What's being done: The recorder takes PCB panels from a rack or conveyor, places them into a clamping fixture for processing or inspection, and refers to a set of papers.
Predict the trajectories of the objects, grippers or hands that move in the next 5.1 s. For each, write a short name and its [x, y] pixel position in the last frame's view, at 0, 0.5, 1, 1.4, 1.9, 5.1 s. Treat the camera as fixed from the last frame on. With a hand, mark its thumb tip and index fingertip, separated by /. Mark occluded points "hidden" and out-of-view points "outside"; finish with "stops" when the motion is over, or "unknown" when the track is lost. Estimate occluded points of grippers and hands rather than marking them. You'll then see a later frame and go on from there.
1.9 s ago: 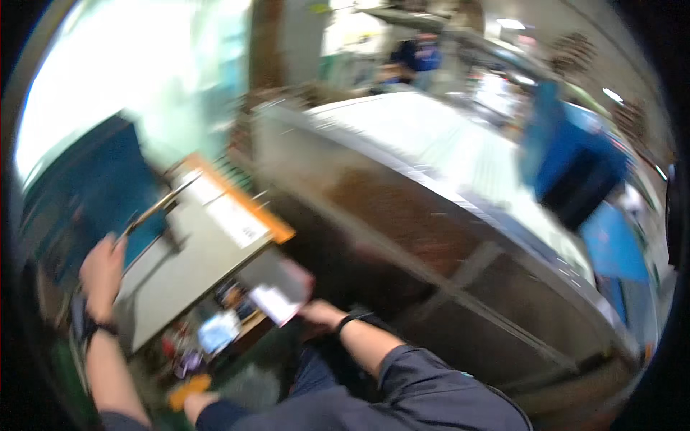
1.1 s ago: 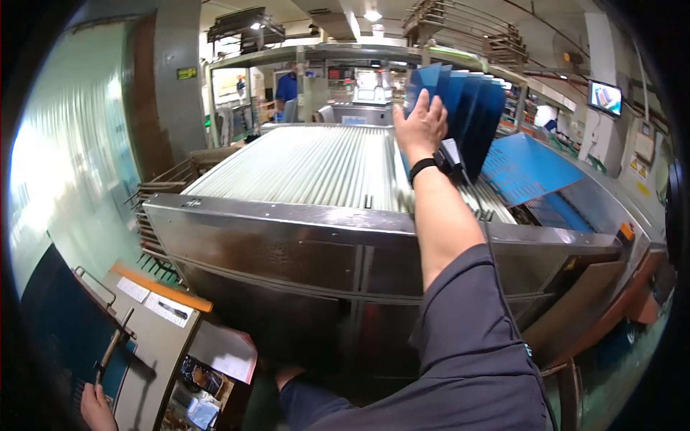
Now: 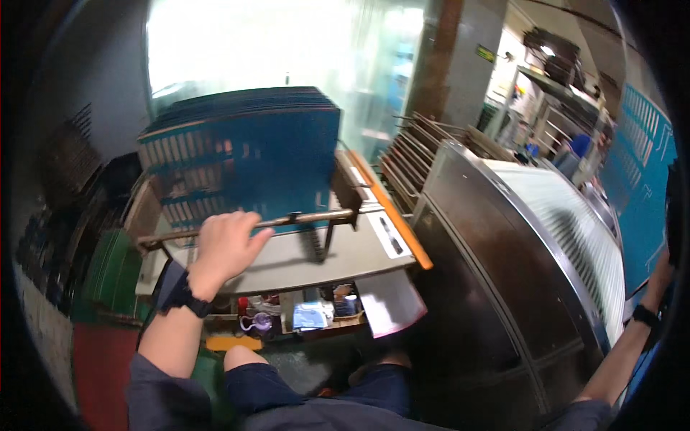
blue PCB panel with copper traces: [641, 189] [294, 87] [226, 76] [219, 83] [231, 101] [239, 224]
left hand: [263, 230]/[249, 224] [132, 55]/[148, 48] [122, 117]/[131, 108] [126, 133]/[133, 133] [128, 133]/[136, 131] [234, 200]/[232, 195]

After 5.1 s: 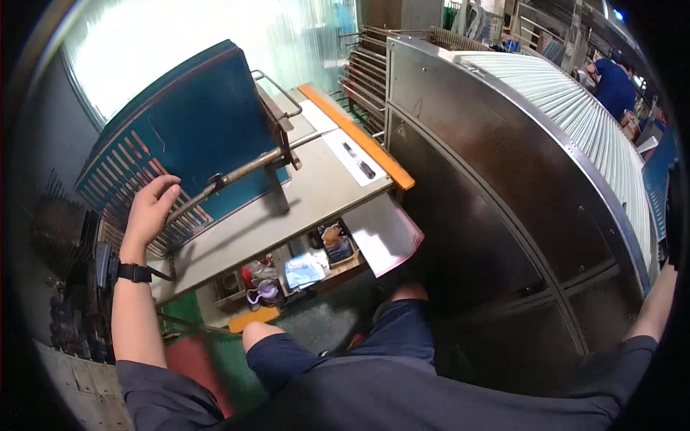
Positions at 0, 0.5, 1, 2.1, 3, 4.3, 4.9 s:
bunch of blue PCB panels with copper traces: hidden hidden [187, 114] [97, 112] [117, 110] [131, 124] [130, 114]
left hand: [175, 188]/[176, 183] [162, 176]/[164, 168] [62, 170]/[71, 153] [44, 205]/[50, 195] [62, 185]/[66, 181] [68, 198]/[71, 192] [73, 188]/[75, 183]

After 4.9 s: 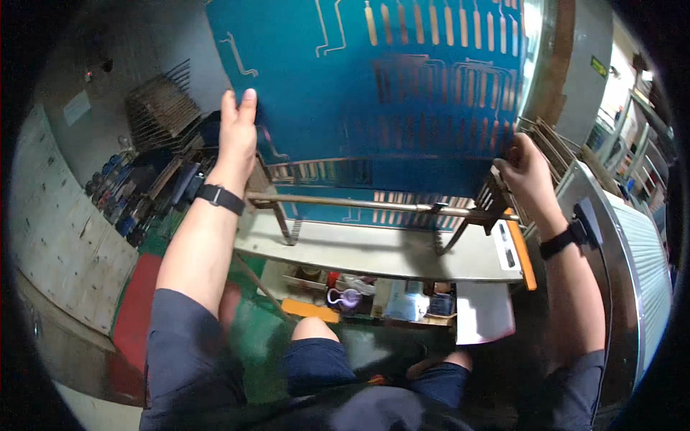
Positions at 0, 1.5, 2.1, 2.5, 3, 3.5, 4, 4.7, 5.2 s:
bunch of blue PCB panels with copper traces: [372, 75] [391, 128] [386, 132] [394, 129] [398, 118] [410, 118] [407, 115] [393, 168] [394, 177]
left hand: [250, 89]/[248, 87] [377, 34]/outside [374, 36]/outside [376, 38]/outside [382, 45]/outside [440, 54]/[434, 13] [465, 71]/[457, 32] [428, 129]/[440, 88] [268, 109]/[252, 75]
right hand: [498, 157]/[505, 142] [412, 193]/[426, 207] [420, 198]/[432, 195] [420, 200]/[432, 196] [422, 204]/[435, 200] [421, 205]/[434, 201] [419, 205]/[432, 201] [412, 208]/[425, 208] [462, 167]/[476, 140]

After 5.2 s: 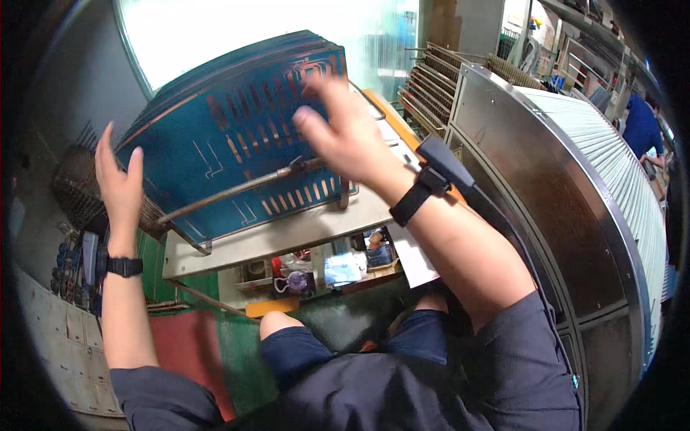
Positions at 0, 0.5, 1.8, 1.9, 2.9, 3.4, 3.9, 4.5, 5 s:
bunch of blue PCB panels with copper traces: [239, 156] [233, 158] [225, 147] [226, 148] [275, 113] [244, 114] [249, 117] [255, 114] [245, 106]
slotted metal PCB rack with crossbar: [253, 183] [253, 183] [253, 183] [253, 183] [286, 169] [274, 146] [270, 154] [276, 165] [262, 154]
left hand: [132, 148]/[111, 126] [133, 178]/[123, 169] [133, 168]/[135, 156] [134, 167]/[135, 156] [289, 180]/[277, 172] [242, 177]/[220, 186] [235, 172]/[216, 184] [242, 170]/[228, 182] [250, 173]/[239, 179]
right hand: [302, 115]/[313, 83] [341, 98]/[349, 66] [336, 90]/[338, 68] [337, 91]/[338, 70] [399, 109]/[393, 100] [343, 189]/[342, 186] [341, 193]/[342, 193] [322, 191]/[325, 185] [320, 190]/[325, 192]

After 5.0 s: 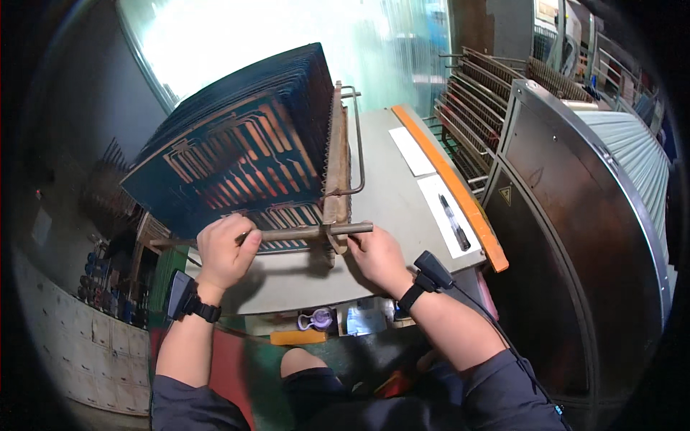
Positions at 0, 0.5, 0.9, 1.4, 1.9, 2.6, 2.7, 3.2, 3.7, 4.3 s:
bunch of blue PCB panels with copper traces: [232, 172] [223, 175] [221, 189] [222, 210] [222, 210] [197, 213] [197, 211] [186, 221] [269, 152] [288, 119]
slotted metal PCB rack with crossbar: [259, 235] [247, 235] [249, 250] [235, 292] [235, 292] [206, 273] [205, 270] [187, 271] [258, 200] [285, 178]
left hand: [260, 233]/[249, 237] [262, 233]/[251, 237] [258, 240]/[252, 232] [250, 237]/[256, 223] [293, 220]/[291, 215] [297, 221]/[296, 217] [302, 220]/[299, 214] [242, 304]/[237, 294] [219, 293]/[218, 286] [249, 272]/[244, 262]
right hand: [346, 239]/[352, 241] [346, 250]/[350, 212] [354, 251]/[354, 210] [256, 264]/[261, 237] [295, 207]/[320, 198] [300, 215]/[318, 205] [303, 210]/[323, 204] [256, 251]/[259, 236] [311, 170]/[327, 169] [318, 156]/[333, 155]

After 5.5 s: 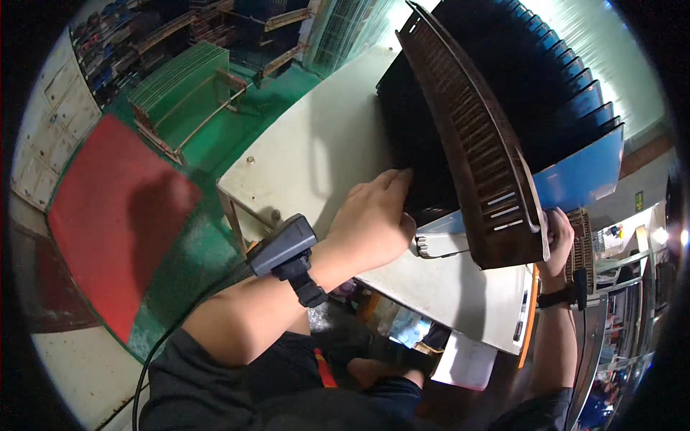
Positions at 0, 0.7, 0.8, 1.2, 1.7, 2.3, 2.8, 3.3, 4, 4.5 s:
bunch of blue PCB panels with copper traces: [566, 183] [548, 173] [549, 174] [549, 175] [518, 151] [519, 170] stops
slotted metal PCB rack with crossbar: [501, 189] [484, 198] [480, 198] [482, 210] [488, 200] [495, 216] stops
left hand: [400, 216]/[407, 172] [428, 259]/[410, 205] [431, 259]/[411, 206] [418, 259]/[409, 209] [416, 300]/[457, 261] [515, 281]/[525, 242] [539, 282]/[535, 252] [539, 278]/[531, 248] [536, 277]/[529, 260] [533, 273]/[520, 258]
right hand: [544, 213]/[550, 227] [541, 210]/[547, 225] [541, 211]/[547, 225] [539, 210]/[543, 223] [518, 215]/[519, 219] [494, 361]/[497, 355] [443, 342]/[449, 323] [433, 341]/[438, 321] [566, 316]/[572, 304] [552, 262]/[539, 269]

